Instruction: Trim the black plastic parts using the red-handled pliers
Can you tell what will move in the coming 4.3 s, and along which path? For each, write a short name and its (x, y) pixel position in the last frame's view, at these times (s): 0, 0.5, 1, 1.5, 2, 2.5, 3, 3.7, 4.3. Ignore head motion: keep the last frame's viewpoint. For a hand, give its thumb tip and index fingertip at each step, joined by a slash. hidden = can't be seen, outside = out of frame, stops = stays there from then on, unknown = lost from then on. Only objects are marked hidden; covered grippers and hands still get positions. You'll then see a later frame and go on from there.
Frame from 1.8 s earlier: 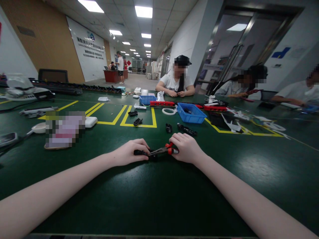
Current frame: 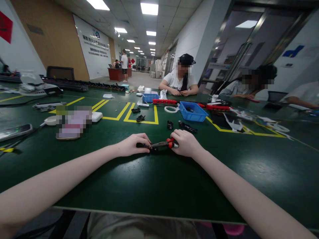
right hand: (172, 145)/(172, 140) (172, 145)/(171, 141) (172, 144)/(171, 140) (172, 143)/(170, 138) (166, 148)/(169, 139) (168, 141)/(169, 139) (169, 139)/(169, 138) (169, 138)/(169, 140) (171, 136)/(170, 138)

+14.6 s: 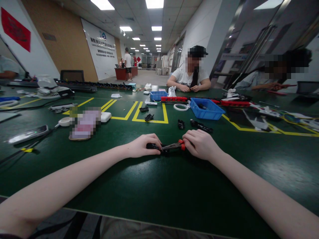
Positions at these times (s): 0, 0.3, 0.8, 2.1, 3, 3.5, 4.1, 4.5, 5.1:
right hand: (183, 140)/(184, 142) (184, 139)/(184, 142) (184, 140)/(183, 142) (184, 139)/(184, 142) (185, 138)/(184, 141) (178, 145)/(182, 143) (181, 149)/(182, 138) (188, 144)/(182, 135) (188, 145)/(177, 139)

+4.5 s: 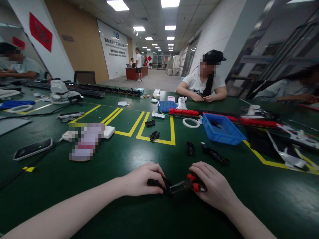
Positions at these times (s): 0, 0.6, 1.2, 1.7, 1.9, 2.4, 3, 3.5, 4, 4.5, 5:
right hand: (196, 182)/(189, 169) (196, 182)/(183, 172) (186, 186)/(185, 175) (182, 194)/(186, 177) (186, 186)/(188, 177) (189, 180)/(188, 179) (190, 180)/(188, 180) (189, 179)/(186, 175) (190, 180)/(188, 177) (190, 179)/(189, 181) (191, 180)/(190, 182)

